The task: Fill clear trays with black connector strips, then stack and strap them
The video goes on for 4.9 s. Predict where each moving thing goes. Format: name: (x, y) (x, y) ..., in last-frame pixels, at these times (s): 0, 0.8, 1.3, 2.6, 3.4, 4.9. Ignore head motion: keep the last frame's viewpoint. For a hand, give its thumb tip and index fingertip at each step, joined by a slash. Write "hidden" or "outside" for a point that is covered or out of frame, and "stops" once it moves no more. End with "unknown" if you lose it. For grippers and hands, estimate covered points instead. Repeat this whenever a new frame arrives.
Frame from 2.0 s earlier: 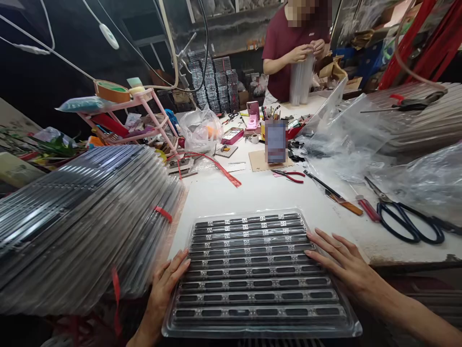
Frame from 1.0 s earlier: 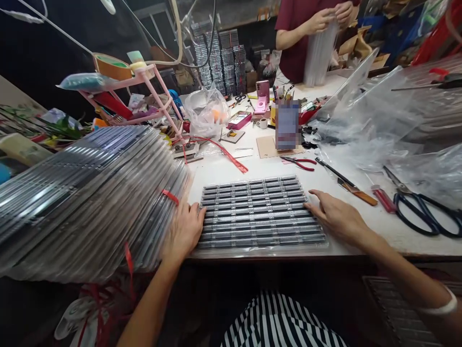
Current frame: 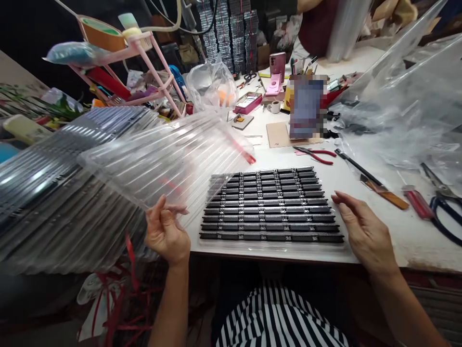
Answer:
clear ribbed plastic tray: (170, 162) (153, 172) (156, 170) (156, 170) (156, 170) (266, 185)
left hand: (167, 208)/(166, 197) (187, 234)/(167, 215) (227, 245)/(205, 214) (225, 243)/(204, 213) (225, 238)/(212, 211) (170, 222)/(164, 204)
right hand: (340, 208)/(335, 193) (331, 213)/(326, 201) (332, 214)/(329, 199) (323, 259)/(341, 219) (330, 241)/(339, 205) (366, 199)/(344, 180)

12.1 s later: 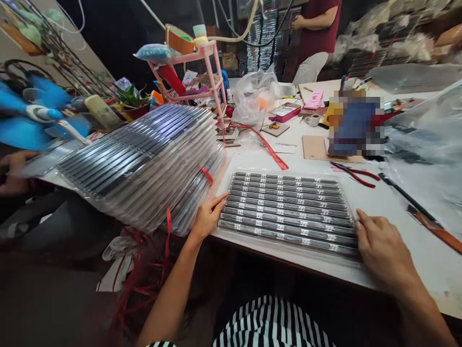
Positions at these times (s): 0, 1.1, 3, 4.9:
clear ribbed plastic tray: (285, 207) (295, 211) hidden (302, 208)
left hand: (225, 201)/(229, 193) (227, 204)/(231, 193) (230, 204)/(228, 193) (206, 197)/(220, 193)
right hand: (355, 220)/(355, 210) (380, 227)/(379, 208) unknown

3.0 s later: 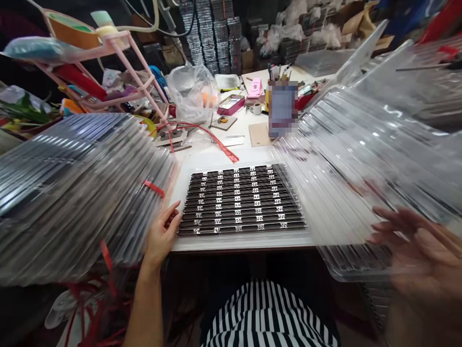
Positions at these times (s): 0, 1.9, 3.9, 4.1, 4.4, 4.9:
clear ribbed plastic tray: hidden (247, 198) (241, 207) (241, 209) (241, 209) (242, 203)
clear ribbed plastic tray: (240, 202) (240, 202) (241, 204) (241, 205) (241, 205) (232, 187)
left hand: (181, 214)/(180, 203) (147, 216)/(169, 205) unknown

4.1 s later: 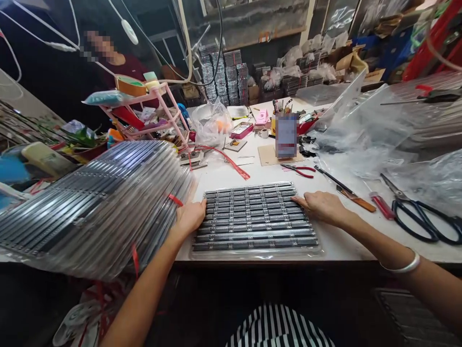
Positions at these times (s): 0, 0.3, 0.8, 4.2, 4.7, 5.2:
clear ribbed plastic tray: (254, 218) (255, 218) (248, 200) (89, 182) stops
left hand: (207, 199)/(203, 208) (203, 221)/(201, 214) (188, 216)/(181, 200) (197, 227)/(198, 227) (199, 226)/(200, 225) (191, 223)/(198, 220)
right hand: (293, 197)/(307, 207) (308, 226)/(304, 208) (309, 211)/(304, 195) unknown

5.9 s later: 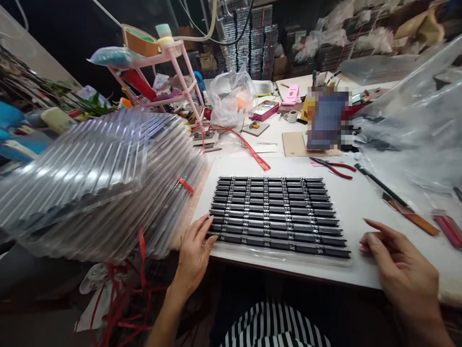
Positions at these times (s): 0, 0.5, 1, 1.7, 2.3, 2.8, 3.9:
clear ribbed plastic tray: (274, 214) (274, 214) (272, 212) (273, 214) (276, 226) (276, 214) (273, 213)
left hand: (213, 236)/(213, 216) (226, 241)/(214, 212) (229, 243)/(213, 211) (229, 244)/(211, 211) (222, 254)/(203, 221) (225, 242)/(214, 213) (197, 227)/(192, 199)
right hand: (368, 233)/(368, 220) (367, 234)/(362, 221) (348, 236)/(345, 217) (342, 242)/(342, 216) (340, 280)/(351, 238) (340, 263)/(343, 222) (344, 239)/(339, 216)

